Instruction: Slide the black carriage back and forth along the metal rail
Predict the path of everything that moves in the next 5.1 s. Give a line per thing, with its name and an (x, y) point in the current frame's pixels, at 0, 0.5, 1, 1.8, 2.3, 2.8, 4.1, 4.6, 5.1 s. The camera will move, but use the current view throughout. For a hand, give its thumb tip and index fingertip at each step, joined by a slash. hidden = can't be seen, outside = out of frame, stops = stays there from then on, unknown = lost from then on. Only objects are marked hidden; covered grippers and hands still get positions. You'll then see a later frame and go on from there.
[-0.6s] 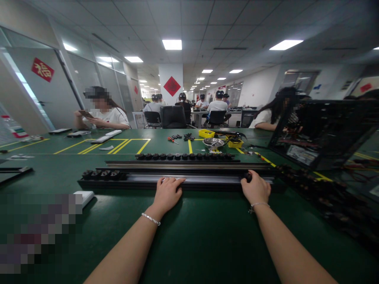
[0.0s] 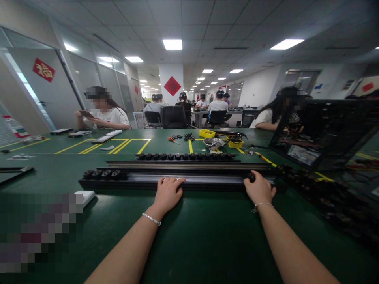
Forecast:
black wheeled carriage: (251, 177) (253, 177) (256, 177) (257, 177) (258, 177) (259, 178) (266, 179) (268, 179) (273, 180)
right hand: (249, 179)/(252, 172) (249, 178)/(254, 172) (251, 178)/(256, 172) (252, 178)/(258, 172) (253, 178)/(260, 172) (254, 177)/(259, 170) (259, 178)/(269, 175) (259, 178)/(266, 177) (266, 178)/(274, 176)

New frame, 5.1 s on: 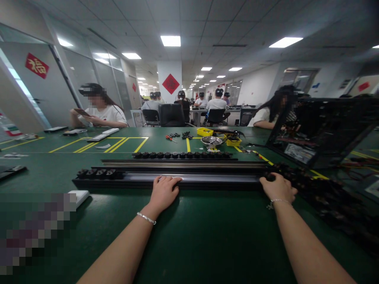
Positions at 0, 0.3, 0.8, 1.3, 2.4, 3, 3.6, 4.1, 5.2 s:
black wheeled carriage: (270, 178) (273, 178) (278, 179) (280, 180) (288, 181) (293, 182) (340, 194) hidden hidden
left hand: (177, 186)/(182, 180) (177, 186)/(182, 180) (178, 184)/(180, 182) (178, 184)/(179, 183) (177, 179)/(175, 187) (175, 179)/(174, 188) (178, 183)/(177, 183) (177, 182)/(175, 180) (126, 175)/(111, 169)
right hand: (263, 177)/(271, 175) (264, 177)/(273, 175) (270, 178)/(278, 176) (272, 177)/(280, 177) (280, 179)/(287, 179) (284, 180)/(293, 178) (327, 196)/(346, 195) (314, 187)/(342, 180) (243, 176)/(240, 171)

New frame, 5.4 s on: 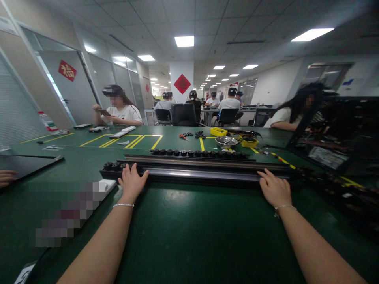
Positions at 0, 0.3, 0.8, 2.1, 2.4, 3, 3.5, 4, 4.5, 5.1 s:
black wheeled carriage: (137, 168) (139, 169) (141, 168) (144, 167) (144, 168) (145, 168) (146, 168) (148, 167) stops
left hand: (147, 170)/(134, 164) (146, 171)/(137, 165) (146, 171)/(139, 164) (147, 170)/(143, 162) (147, 170)/(142, 162) (146, 171)/(141, 163) (146, 171)/(143, 164) (147, 171)/(146, 164) stops

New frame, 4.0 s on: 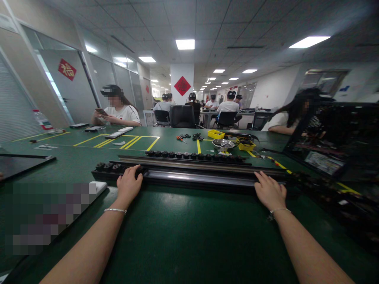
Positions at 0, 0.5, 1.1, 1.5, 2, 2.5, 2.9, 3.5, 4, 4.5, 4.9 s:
black wheeled carriage: (140, 170) (141, 170) (142, 170) (143, 170) (145, 171) (146, 171) (146, 170) (146, 171) (149, 170) stops
left hand: (140, 173)/(139, 165) (140, 173)/(140, 166) (141, 174)/(141, 166) (142, 174)/(142, 166) (144, 175)/(143, 166) (145, 176)/(144, 166) (144, 176)/(144, 166) (145, 176)/(144, 166) (147, 177)/(147, 165) (147, 177)/(148, 165) (148, 179)/(145, 168)

